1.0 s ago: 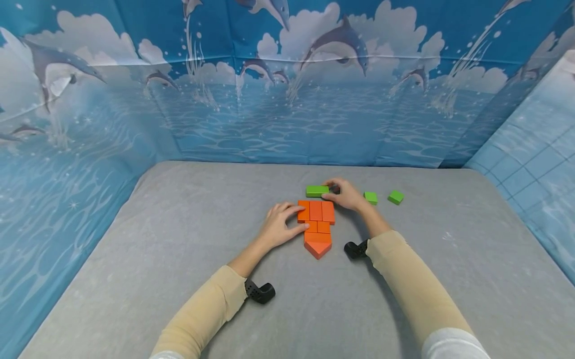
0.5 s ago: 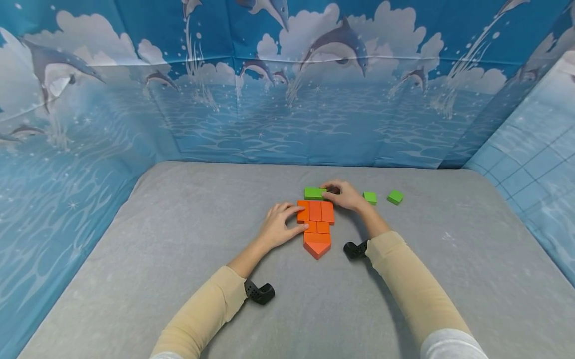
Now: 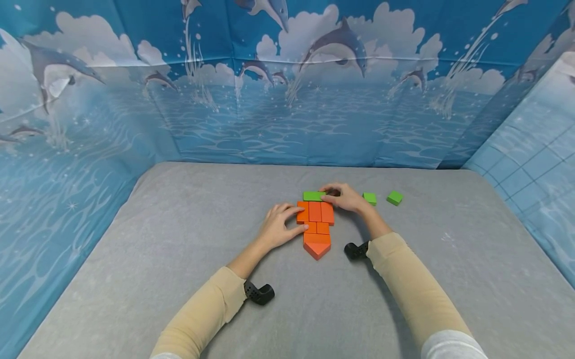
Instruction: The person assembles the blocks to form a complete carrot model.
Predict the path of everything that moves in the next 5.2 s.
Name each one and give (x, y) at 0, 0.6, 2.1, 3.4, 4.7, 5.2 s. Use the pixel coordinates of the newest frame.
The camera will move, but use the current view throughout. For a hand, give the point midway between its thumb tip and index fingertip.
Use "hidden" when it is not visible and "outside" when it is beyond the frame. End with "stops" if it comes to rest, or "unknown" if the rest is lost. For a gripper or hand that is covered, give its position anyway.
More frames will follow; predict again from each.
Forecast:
small green square block: (369, 198) (369, 198) (370, 197) (328, 189) stops
right hand: (329, 195) (329, 195) (379, 195) (338, 191) (402, 190) (406, 196)

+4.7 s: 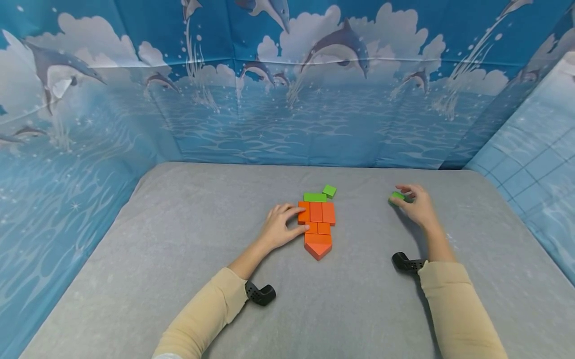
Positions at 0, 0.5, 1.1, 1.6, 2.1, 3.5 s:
small green square block: (397, 197) (397, 198) (370, 183) (327, 180) (309, 186) hidden
right hand: (403, 192) (407, 197) (378, 182) (336, 180) (318, 184) unknown

